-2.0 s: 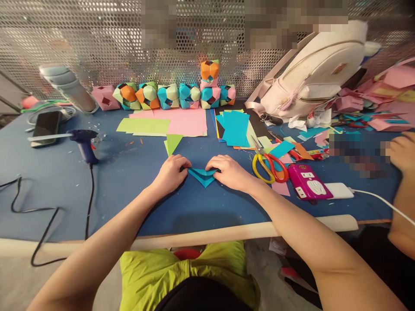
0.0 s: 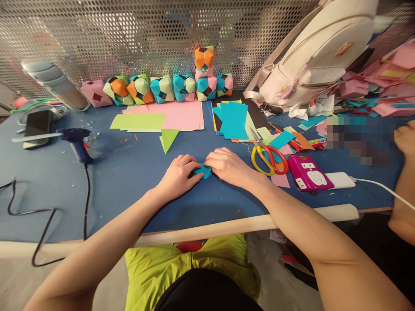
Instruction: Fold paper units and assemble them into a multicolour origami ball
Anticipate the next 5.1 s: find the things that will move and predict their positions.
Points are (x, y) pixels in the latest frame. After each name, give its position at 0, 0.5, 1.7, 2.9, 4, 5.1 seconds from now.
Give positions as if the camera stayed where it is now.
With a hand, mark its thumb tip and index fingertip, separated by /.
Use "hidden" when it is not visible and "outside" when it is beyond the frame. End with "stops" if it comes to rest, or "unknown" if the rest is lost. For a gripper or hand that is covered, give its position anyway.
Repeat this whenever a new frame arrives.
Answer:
blue square origami paper: (205, 171) (205, 172) (205, 173) (204, 170) (200, 168) (194, 156)
left hand: (203, 173)/(202, 170) (202, 173)/(201, 171) (202, 173)/(201, 175) (203, 176)/(197, 178) (190, 167)/(186, 170) (190, 159)/(185, 148)
right hand: (211, 164)/(205, 169) (212, 166)/(205, 169) (214, 165)/(203, 167) (215, 168)/(208, 170) (218, 163)/(211, 163) (203, 151)/(208, 160)

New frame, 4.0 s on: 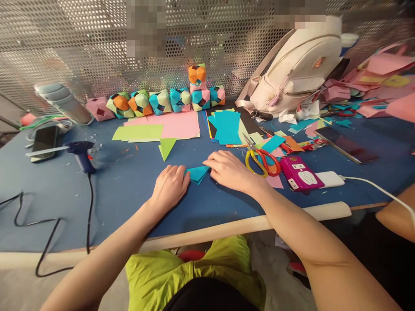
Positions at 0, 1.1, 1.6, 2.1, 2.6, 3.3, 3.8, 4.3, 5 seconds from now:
blue square origami paper: (198, 174) (191, 163) (191, 167) (189, 169) (191, 171) (194, 171) (193, 174) (190, 164) (194, 170)
left hand: (187, 173)/(185, 176) (187, 165)/(183, 155) (193, 168)/(190, 163) (191, 170)/(186, 166) (192, 174)/(187, 169) (192, 175)/(189, 167) (192, 179)/(190, 170) (185, 167)/(181, 164) (194, 169)/(193, 164)
right hand: (214, 168)/(208, 169) (199, 157)/(204, 166) (197, 160)/(202, 166) (195, 163)/(202, 170) (195, 162)/(205, 169) (198, 162)/(211, 167) (198, 165)/(211, 169) (199, 166)/(204, 165) (210, 155)/(204, 152)

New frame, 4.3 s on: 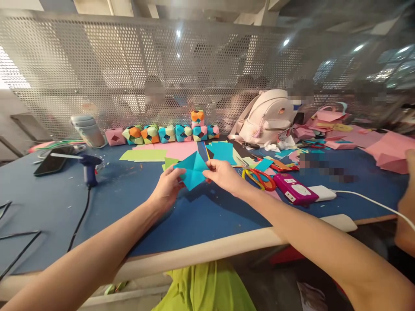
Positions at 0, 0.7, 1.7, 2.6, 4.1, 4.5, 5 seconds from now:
blue square origami paper: (193, 170) (196, 177) (197, 180) (197, 180) (201, 185) (204, 190) (205, 191)
left hand: (189, 171)/(185, 170) (197, 175)/(195, 173) (197, 181)/(196, 175) (191, 171)/(189, 175) (204, 177)/(200, 186) (206, 183)/(201, 189) (205, 184)/(206, 185)
right hand: (201, 173)/(205, 173) (210, 166)/(205, 164) (204, 176)/(212, 182) (205, 171)/(210, 175) (206, 178)/(207, 180) (206, 183)/(205, 182) (213, 182)/(204, 186)

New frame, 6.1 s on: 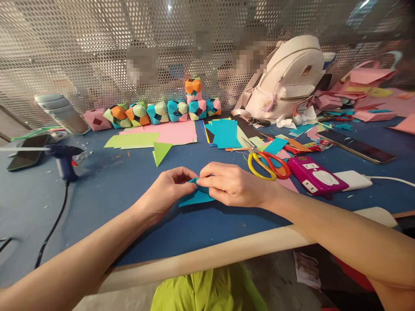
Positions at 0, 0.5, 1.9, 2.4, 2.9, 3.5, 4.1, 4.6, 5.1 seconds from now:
blue square origami paper: (198, 194) (197, 193) (202, 194) (201, 180) (198, 185) (194, 185) (195, 187) (198, 186) (194, 184)
left hand: (201, 187)/(199, 182) (199, 183)/(195, 184) (196, 186)/(193, 186) (195, 181)/(185, 182) (195, 179)/(185, 180) (194, 178)/(186, 178) (194, 178)/(188, 180) (194, 179)/(189, 181) (193, 177)/(186, 178)
right hand: (209, 184)/(201, 191) (201, 181)/(199, 183) (201, 174)/(200, 182) (202, 170)/(205, 176) (203, 172)/(199, 177) (200, 172)/(195, 176) (194, 174)/(194, 176) (196, 174)/(198, 177) (197, 171)/(197, 178)

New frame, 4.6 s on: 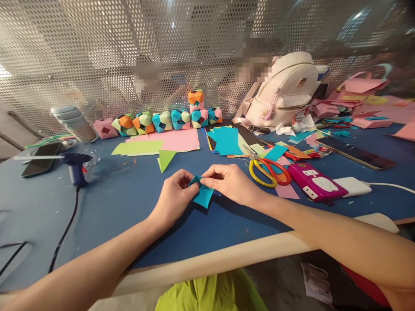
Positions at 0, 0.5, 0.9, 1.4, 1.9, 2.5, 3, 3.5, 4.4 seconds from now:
blue square origami paper: (202, 192) (199, 190) (201, 191) (204, 192) (204, 194) (206, 195) (203, 200) (200, 188) (206, 187)
left hand: (198, 185)/(193, 187) (197, 183)/(191, 185) (196, 186)/(191, 187) (201, 186)/(193, 188) (202, 187)/(194, 188) (205, 189)/(196, 189) (203, 191)/(196, 193) (198, 183)/(191, 185) (200, 180)/(202, 183)
right hand: (200, 181)/(202, 184) (201, 177)/(201, 184) (202, 180)/(205, 185) (204, 179)/(212, 185) (201, 183)/(206, 187) (204, 184)/(209, 189) (200, 185)/(198, 187) (203, 180)/(204, 184) (207, 178)/(209, 184)

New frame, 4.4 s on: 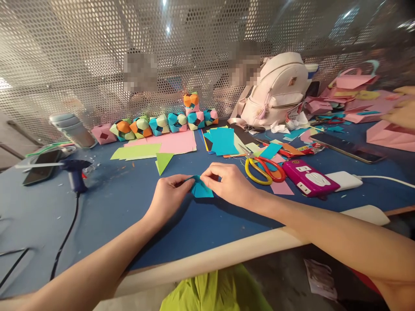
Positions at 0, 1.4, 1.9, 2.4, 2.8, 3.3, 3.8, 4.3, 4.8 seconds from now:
right hand: (203, 178)/(205, 185) (199, 180)/(202, 177) (201, 180)/(197, 184) (200, 180)/(195, 181) (195, 185)/(192, 179) (202, 177)/(202, 183) (197, 168)/(201, 179) (196, 181)/(198, 182) (198, 178)/(199, 181)

